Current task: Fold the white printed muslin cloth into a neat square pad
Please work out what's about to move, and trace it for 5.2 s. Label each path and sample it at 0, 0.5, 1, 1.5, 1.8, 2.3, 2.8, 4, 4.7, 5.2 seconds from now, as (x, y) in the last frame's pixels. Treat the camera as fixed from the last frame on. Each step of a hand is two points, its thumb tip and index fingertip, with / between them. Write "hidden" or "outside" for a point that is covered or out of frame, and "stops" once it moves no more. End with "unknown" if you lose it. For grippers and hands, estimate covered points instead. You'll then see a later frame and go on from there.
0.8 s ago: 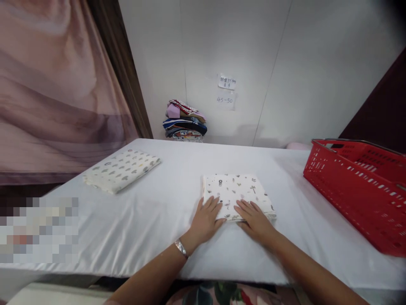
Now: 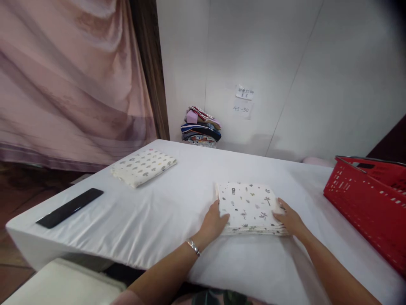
left hand: (227, 216)/(222, 203) (218, 205)/(217, 197) (220, 195)/(221, 186) (217, 192)/(222, 190) (217, 193)/(218, 188) (229, 215)/(229, 222) (227, 216)/(228, 216) (231, 203)/(227, 211) (227, 196)/(221, 198) (221, 191)/(215, 183)
right hand: (276, 211)/(277, 199) (268, 205)/(265, 196) (234, 227)/(233, 213) (234, 228)/(233, 213) (235, 225)/(234, 209) (239, 234)/(230, 212) (247, 222)/(240, 206) (239, 239)/(229, 224) (278, 202)/(280, 194) (275, 215)/(276, 207)

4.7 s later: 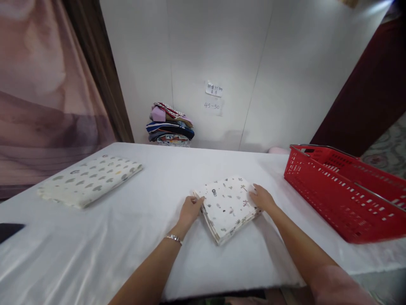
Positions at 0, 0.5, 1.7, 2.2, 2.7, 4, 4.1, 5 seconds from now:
white printed muslin cloth: (226, 207) (225, 207) (216, 192) stops
left hand: (204, 197)/(198, 200) (197, 192)/(191, 185) (196, 183)/(187, 177) (221, 202)/(220, 203) (220, 205)/(220, 205) stops
right hand: (251, 193)/(252, 185) (249, 205)/(250, 198) (239, 186)/(244, 180) (244, 201)/(240, 201) (242, 201)/(238, 203) (244, 202)/(243, 207) (244, 202)/(243, 207) (243, 203)/(240, 204)

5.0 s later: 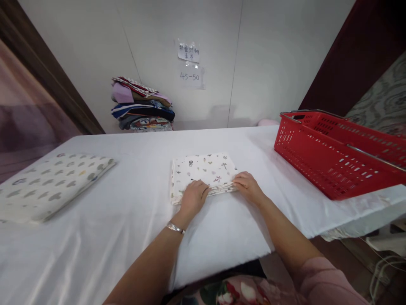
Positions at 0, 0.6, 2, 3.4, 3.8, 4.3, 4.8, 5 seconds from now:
left hand: (210, 188)/(210, 191) (210, 189)/(209, 191) (210, 191)/(211, 189) (210, 194)/(212, 191) (211, 194)/(212, 191) (191, 198)/(194, 196) stops
right hand: (234, 183)/(231, 185) (233, 185)/(230, 188) (236, 185)/(232, 186) (235, 187)/(231, 185) (220, 191)/(215, 189) (222, 192)/(217, 191) (204, 192)/(201, 195) (202, 192)/(198, 195)

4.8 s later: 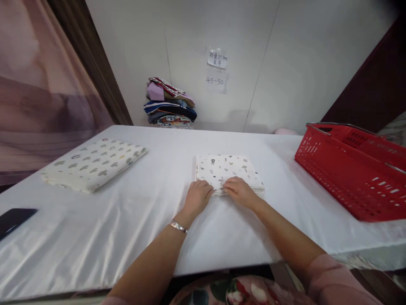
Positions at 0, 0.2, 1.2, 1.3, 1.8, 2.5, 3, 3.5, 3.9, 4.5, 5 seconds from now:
left hand: (213, 190)/(214, 192) (213, 190)/(214, 191) (213, 191)/(214, 192) (212, 190)/(214, 193) (213, 190)/(214, 193) (213, 189)/(213, 193) (210, 190)/(211, 193) (210, 190)/(209, 192) (203, 191)/(205, 192) (200, 192)/(204, 190) (196, 192)/(201, 191)
right hand: (225, 189)/(222, 191) (224, 188)/(219, 190) (224, 190)/(219, 190) (223, 190)/(218, 190) (223, 190)/(218, 191) (221, 189)/(217, 192) (222, 189)/(218, 193) (217, 190)/(214, 192) (217, 191)/(214, 193) (208, 192)/(204, 192) (203, 193)/(201, 192)

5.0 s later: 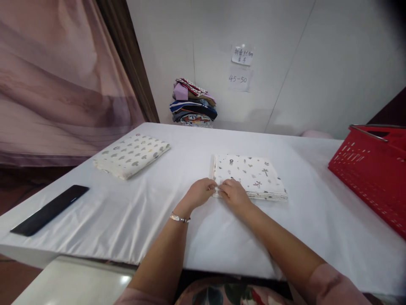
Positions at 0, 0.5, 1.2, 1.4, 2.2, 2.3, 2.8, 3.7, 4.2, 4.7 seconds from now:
left hand: (213, 190)/(218, 189) (211, 190)/(216, 186) (213, 190)/(216, 185) (213, 191)/(216, 184) (213, 191)/(219, 189) (213, 192)/(218, 190) (216, 194)/(217, 190) (225, 193)/(226, 192) stops
right hand: (220, 191)/(218, 191) (220, 190)/(218, 191) (218, 191)/(216, 192) (219, 192)/(217, 192) (219, 190)/(217, 192) (220, 191)/(216, 192) (248, 194)/(242, 191) (244, 194)/(239, 190) (240, 194)/(235, 191) (237, 194)/(232, 191)

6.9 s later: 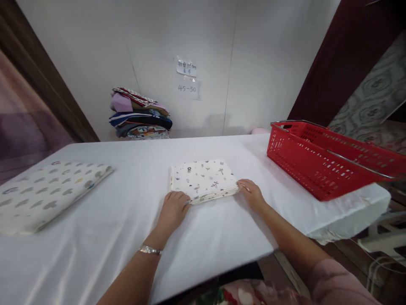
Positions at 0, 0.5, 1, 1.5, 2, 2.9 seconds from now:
white printed muslin cloth: (202, 180) (203, 181) (204, 181) (201, 182) (204, 183) (214, 187)
left hand: (189, 203)/(190, 202) (188, 203)/(190, 202) (189, 204)/(191, 203) (189, 204)/(191, 203) (190, 203)/(191, 204) (189, 197)/(183, 193)
right hand: (241, 186)/(237, 184) (235, 183)/(240, 191) (234, 188)/(241, 191) (229, 186)/(225, 179) (222, 199)/(216, 188) (230, 173)/(231, 163)

